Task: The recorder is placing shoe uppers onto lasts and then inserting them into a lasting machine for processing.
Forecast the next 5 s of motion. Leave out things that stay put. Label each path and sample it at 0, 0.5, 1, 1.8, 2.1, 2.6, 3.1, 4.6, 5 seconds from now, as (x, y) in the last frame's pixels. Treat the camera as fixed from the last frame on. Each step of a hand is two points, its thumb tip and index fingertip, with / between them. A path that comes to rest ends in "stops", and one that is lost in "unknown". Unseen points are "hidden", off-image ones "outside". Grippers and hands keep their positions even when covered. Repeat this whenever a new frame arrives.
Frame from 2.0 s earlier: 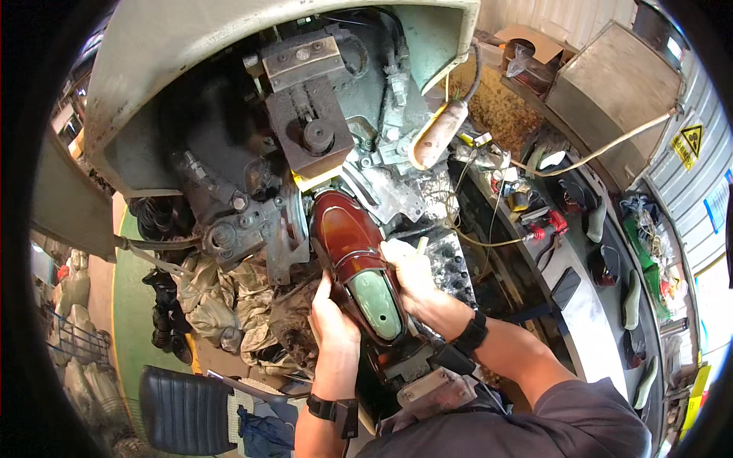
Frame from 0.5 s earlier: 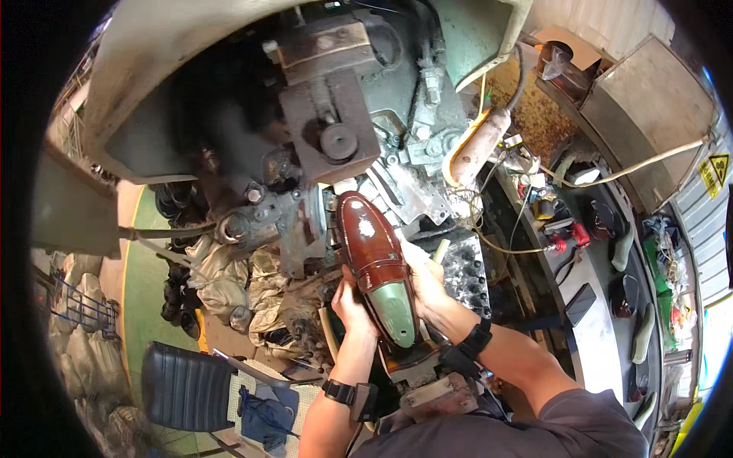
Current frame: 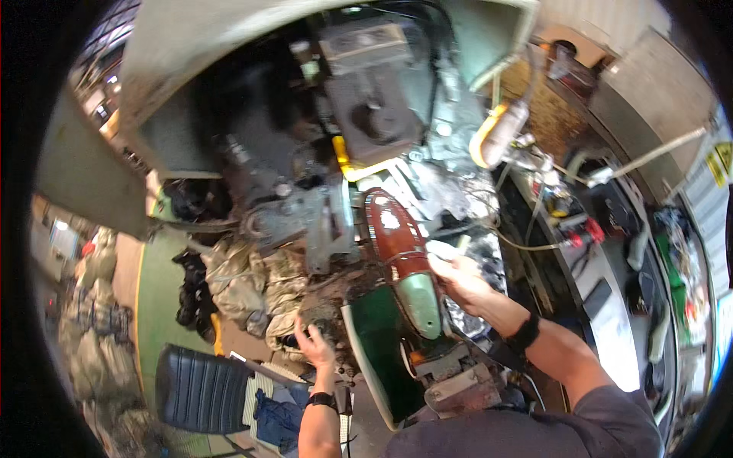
burgundy loafer on green last: hidden hidden hidden hidden hidden (356, 383) (511, 368) hidden hidden
left hand: (316, 325)/(307, 317) (328, 351)/(329, 360) (345, 328)/(338, 317) (368, 270)/(394, 254) (398, 305)/(394, 300) (318, 364)/(304, 345) (480, 294)/(508, 304) (601, 392)/(610, 380) (603, 394)/(611, 381)
right hand: (429, 258)/(423, 254) (430, 266)/(418, 269) (436, 253)/(414, 270) (433, 240)/(405, 249) (455, 239)/(444, 250) (492, 323)/(482, 311) outside/(600, 382) outside (651, 450)/(650, 455)

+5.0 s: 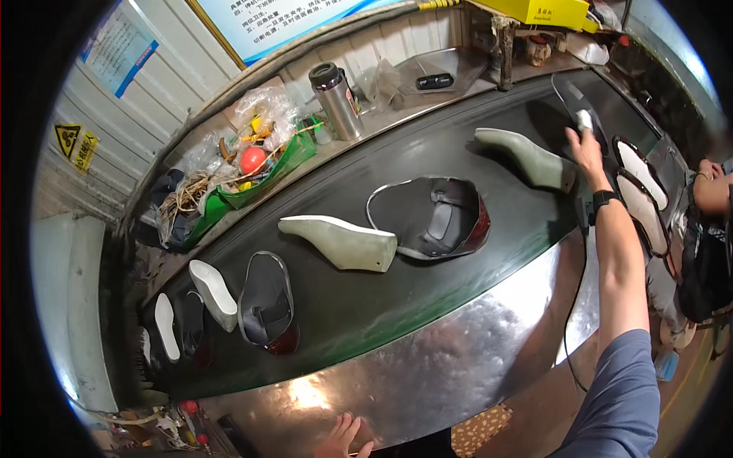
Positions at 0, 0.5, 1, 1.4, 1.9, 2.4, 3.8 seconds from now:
burgundy leather shoe upper: (578, 109) (550, 206) (419, 409) outside (305, 446) outside hidden
green shoe last: (529, 158) (492, 259) (331, 439) (341, 449) outside outside hidden
left hand: (375, 445)/(359, 419) (422, 422)/(394, 355) (347, 443)/(312, 413) (279, 411)/(311, 409) (289, 384)/(288, 380) (285, 405)/(278, 401) unknown
right hand: (565, 145)/(575, 135) (519, 323)/(533, 271) (447, 430)/(459, 413) outside outside/(364, 446) outside/(340, 449) unknown

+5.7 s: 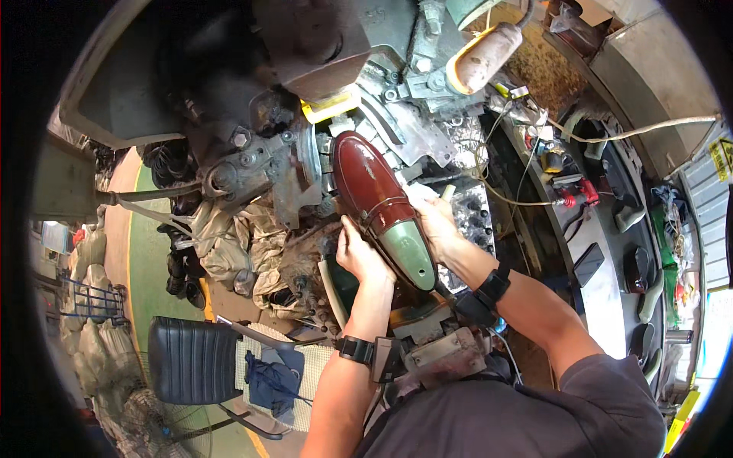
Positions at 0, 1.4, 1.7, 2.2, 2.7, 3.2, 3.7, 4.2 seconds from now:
burgundy loafer on green last: hidden hidden hidden (315, 349) (584, 344) (596, 423) outside outside
burgundy leather shoe upper: (371, 189) (388, 186) (379, 197) (379, 197) hidden hidden hidden hidden
burgundy leather shoe upper: (640, 402) (640, 402) (640, 402) (640, 402) (640, 402) (640, 402) (643, 423) (651, 428)
left hand: (342, 217)/(356, 208) (368, 230)/(388, 220) (399, 295)/(395, 283) (198, 320)/(217, 286) (583, 263)/(582, 262) (594, 338)/(591, 332) (599, 339)/(596, 327) (588, 347)/(590, 330)
right hand: (406, 187)/(401, 188) (425, 187)/(395, 204) (427, 209)/(419, 214) (453, 410)/(446, 346) (571, 382)/(596, 345) (598, 444)/(591, 440) (622, 426)/(624, 427) (641, 409)/(643, 416)

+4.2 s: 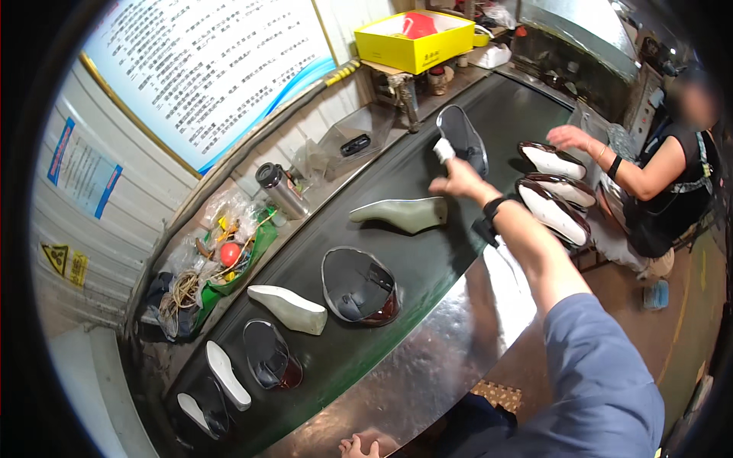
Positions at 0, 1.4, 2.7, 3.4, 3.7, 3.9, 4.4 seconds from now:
burgundy leather shoe upper: (462, 140) (381, 437) outside (352, 457) (343, 443) (348, 447) outside
green shoe last: (401, 213) (369, 427) hidden (316, 420) (384, 451) (390, 454) outside
left hand: (377, 443)/(357, 435) (332, 440)/(330, 423) outside (323, 430)/(331, 425) (307, 409)/(307, 409) (309, 424)/(306, 418) (317, 429)/(311, 429)
right hand: (432, 188)/(442, 162) (453, 437)/(432, 420) outside outside outside/(389, 440) outside/(391, 443) outside/(382, 441)

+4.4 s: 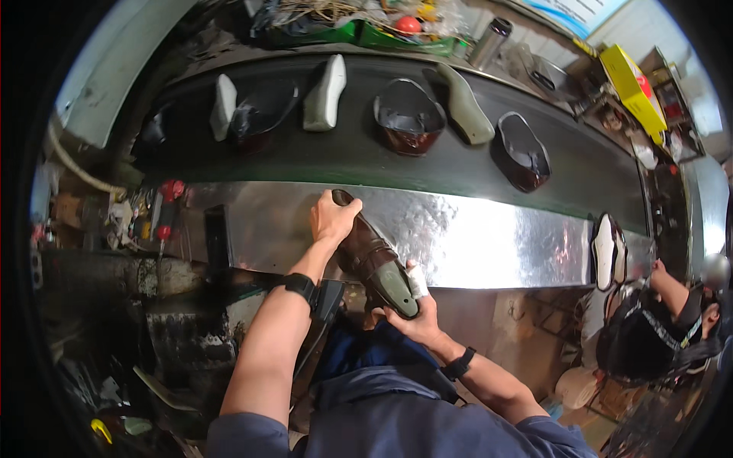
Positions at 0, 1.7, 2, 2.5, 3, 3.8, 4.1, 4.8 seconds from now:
burgundy leather shoe upper: (366, 250) (136, 423) (133, 414) stops
green shoe last: (394, 286) (164, 426) (164, 419) (171, 419) (170, 414) (174, 414) (174, 413) (168, 408)
left hand: (356, 200)/(339, 197) (152, 443)/(154, 440) (150, 436)/(151, 430) (155, 427)/(152, 419) (154, 427)/(151, 418) (155, 426)/(152, 417) (152, 426)/(150, 415) (205, 433)/(202, 431)
right hand: (385, 310)/(408, 265) (138, 415)/(136, 408) (135, 405)/(134, 395) (136, 403)/(136, 399) (137, 401)/(136, 398) (136, 402)/(136, 399) (136, 402)/(138, 399) (139, 400)/(150, 410)

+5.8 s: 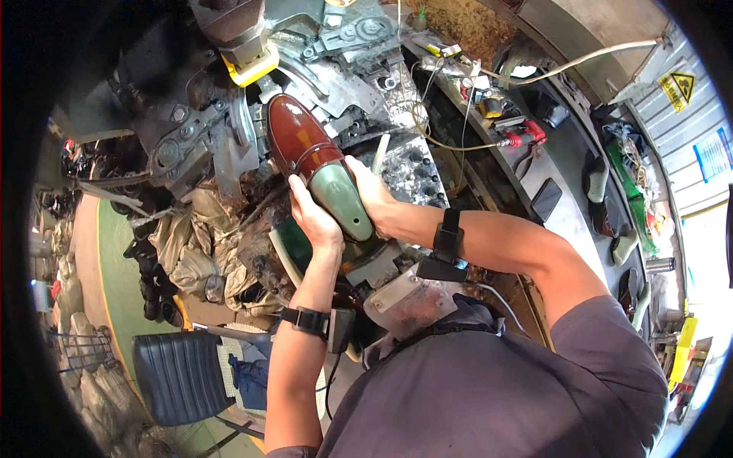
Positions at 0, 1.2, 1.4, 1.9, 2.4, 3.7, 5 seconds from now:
burgundy leather shoe upper: hidden (281, 341) (426, 285) (607, 290) (616, 397) (631, 376) (631, 376)
green shoe last: hidden (367, 358) (477, 319) (609, 298) (618, 395) (631, 375) (631, 375)
burgundy leather shoe upper: (302, 141) (335, 159) (335, 159) hidden hidden hidden hidden
green shoe last: (340, 199) (380, 208) (380, 208) hidden hidden hidden hidden
burgundy leather shoe upper: (629, 346) (629, 346) (629, 346) (629, 346) (629, 346) (653, 325) (579, 281)
green shoe last: (642, 293) (642, 293) (642, 293) (642, 293) (642, 293) (661, 308) (579, 303)
left hand: (285, 180)/(307, 165) (183, 307)/(199, 281) (279, 207)/(311, 187) (578, 222)/(572, 230) (580, 291)/(575, 287) (627, 310)/(624, 297) (604, 258)/(596, 259)
right hand: (350, 156)/(326, 173) (417, 378)/(410, 290) (485, 372)/(515, 279) (606, 313)/(612, 297) (607, 407)/(605, 413) (643, 323)/(643, 332) (567, 325)/(575, 314)

